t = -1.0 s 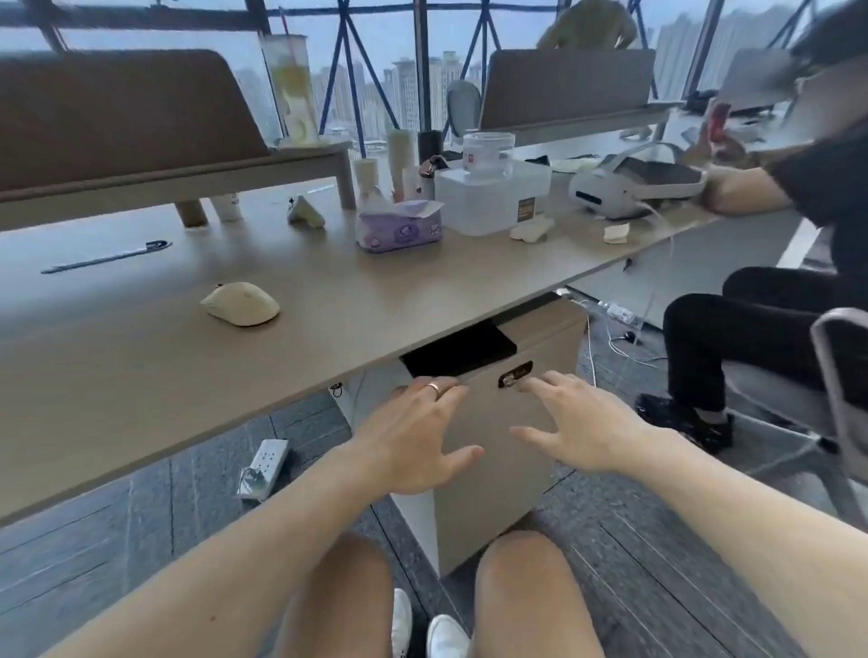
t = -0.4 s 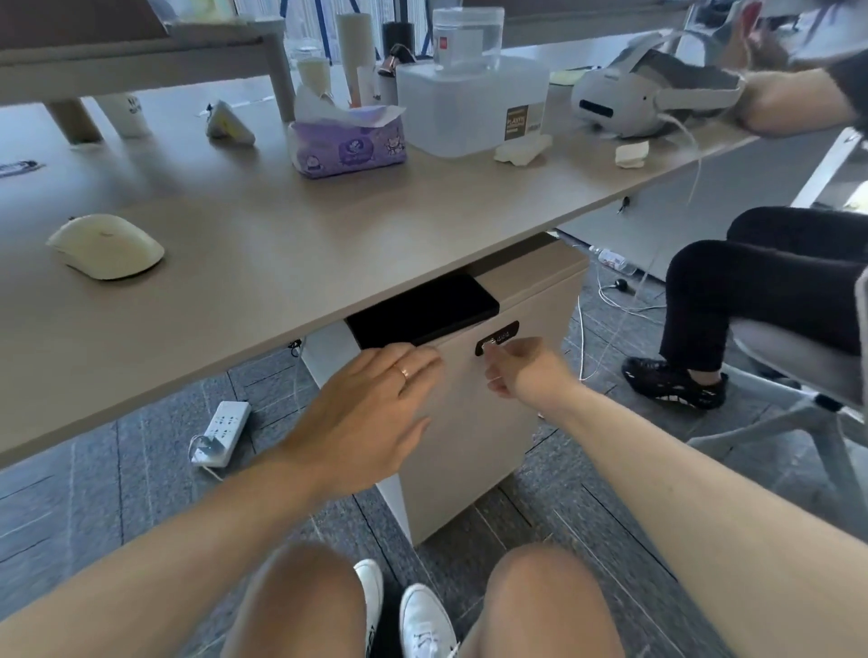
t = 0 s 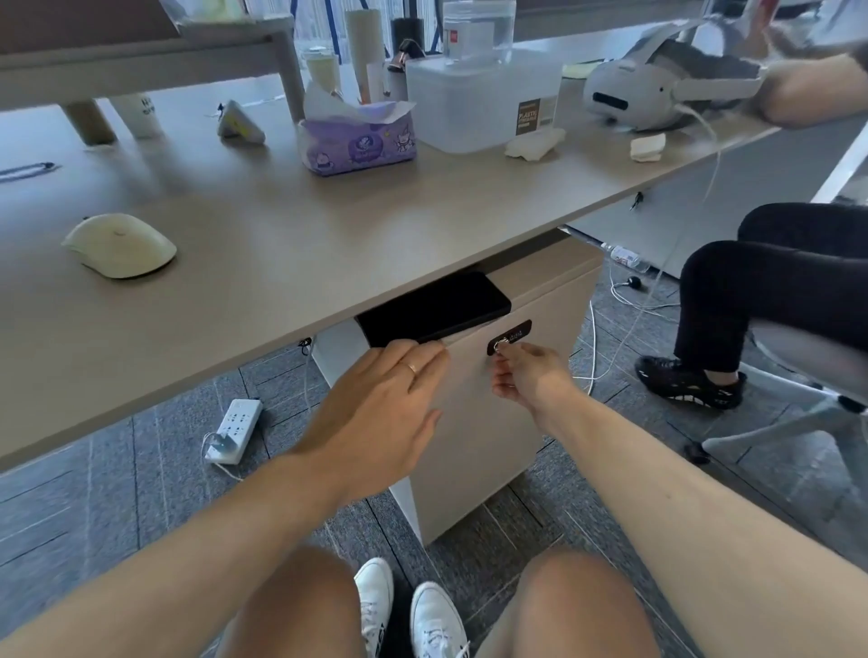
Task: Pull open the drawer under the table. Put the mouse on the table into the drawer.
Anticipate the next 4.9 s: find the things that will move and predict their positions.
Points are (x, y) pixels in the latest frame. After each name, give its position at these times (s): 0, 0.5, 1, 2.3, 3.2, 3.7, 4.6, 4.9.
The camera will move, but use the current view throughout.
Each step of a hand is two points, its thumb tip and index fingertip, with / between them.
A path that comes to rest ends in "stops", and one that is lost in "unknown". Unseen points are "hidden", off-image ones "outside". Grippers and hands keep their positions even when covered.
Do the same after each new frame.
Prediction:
beige drawer with black lock: (481, 377) (537, 395) (560, 424) (562, 439) stops
cream computer mouse: (121, 246) (121, 246) (121, 246) (121, 246) (95, 242) (158, 221) (619, 332) (575, 354)
left hand: (437, 411)/(437, 356) (489, 431)/(441, 349) (500, 451)/(445, 350) (12, 343)/outside (14, 368)/outside (22, 361)/(11, 302) (531, 440)/(498, 325) (514, 435)/(483, 341)
right hand: (497, 349)/(498, 356) (570, 411)/(567, 426) (639, 467)/(627, 485) (182, 310)/(254, 268) (57, 280)/(78, 202) (153, 256)/(131, 187) (630, 370)/(612, 287) (578, 390)/(577, 306)

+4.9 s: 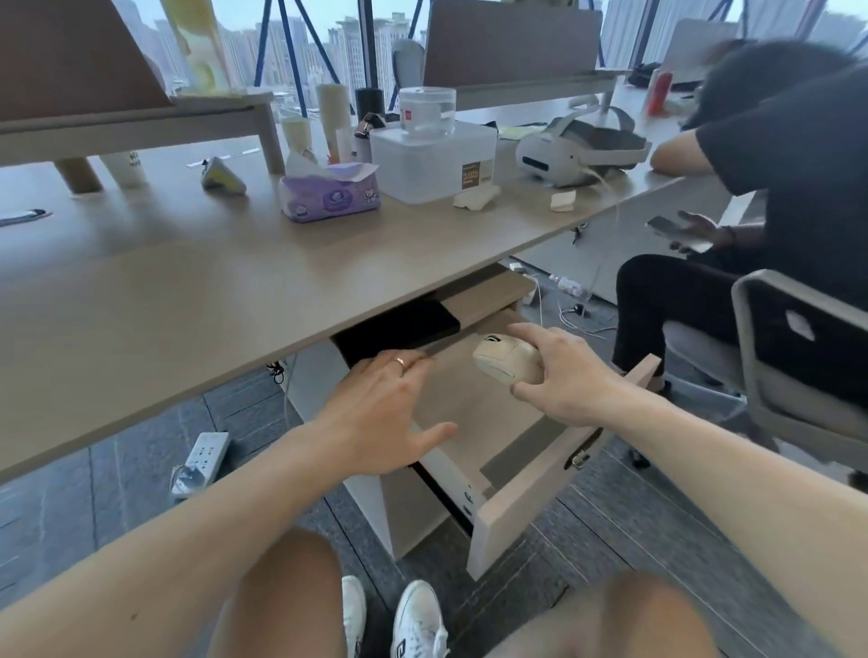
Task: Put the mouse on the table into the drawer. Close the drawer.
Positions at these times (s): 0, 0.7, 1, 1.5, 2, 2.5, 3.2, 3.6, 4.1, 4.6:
beige drawer with black lock: (522, 441) (522, 441) (522, 441) (522, 441) (524, 438) (495, 415) (456, 391) (443, 380) (436, 377) (436, 374)
cream computer mouse: (509, 360) (474, 409) (477, 418) (484, 421) (484, 421) (484, 421) (484, 421) hidden hidden hidden
left hand: (461, 419)/(436, 351) (433, 412)/(412, 346) (436, 417)/(413, 347) (435, 417)/(413, 345) (446, 430)/(422, 351) (468, 440)/(426, 341) (411, 403)/(408, 343) (369, 389)/(407, 342) stops
right hand: (510, 386)/(508, 322) (495, 421)/(496, 396) (491, 440)/(482, 383) (473, 412)/(488, 364) (526, 423)/(580, 373) (498, 386)/(569, 353) (478, 367)/(480, 338) (456, 365)/(461, 333) (452, 362)/(459, 332) (452, 356)/(455, 338)

